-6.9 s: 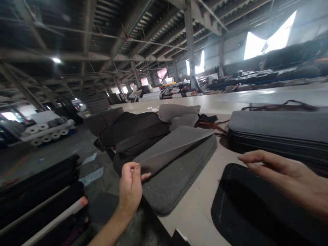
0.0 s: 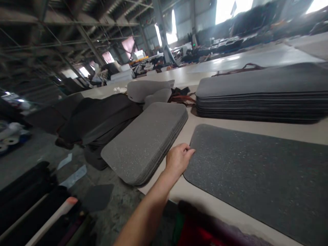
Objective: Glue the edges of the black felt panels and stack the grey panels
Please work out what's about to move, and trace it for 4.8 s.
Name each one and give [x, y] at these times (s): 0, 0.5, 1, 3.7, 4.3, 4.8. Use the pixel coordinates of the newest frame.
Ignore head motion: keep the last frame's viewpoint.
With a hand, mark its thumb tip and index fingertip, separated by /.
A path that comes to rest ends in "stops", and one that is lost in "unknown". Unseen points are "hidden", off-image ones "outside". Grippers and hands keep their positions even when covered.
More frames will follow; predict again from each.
grey speckled felt panel: [261, 174] [266, 178] [267, 177] outside [251, 79] [254, 77]
left hand: [193, 150]/[191, 153] [190, 152]/[187, 146] [242, 168]/[240, 153] [203, 75]/[197, 89] [201, 93]/[206, 89] [198, 96]/[206, 88]

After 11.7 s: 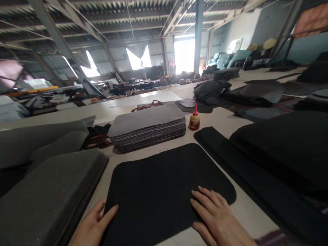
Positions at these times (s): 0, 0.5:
left hand: [121, 204]/[116, 198] [116, 198]/[114, 196]
right hand: [196, 219]/[190, 202] [205, 212]/[199, 199]

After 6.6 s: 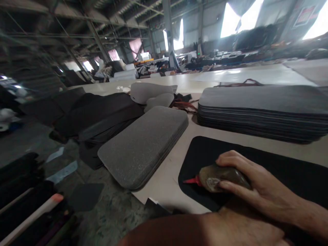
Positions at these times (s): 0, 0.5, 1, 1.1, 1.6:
glue bottle with red nozzle: [218, 179] [217, 180] [214, 176] [210, 172] [211, 138]
right hand: [223, 182]/[217, 169] [221, 180]/[218, 175] [215, 175]/[213, 173] [214, 169]/[212, 166] [214, 135]/[213, 132]

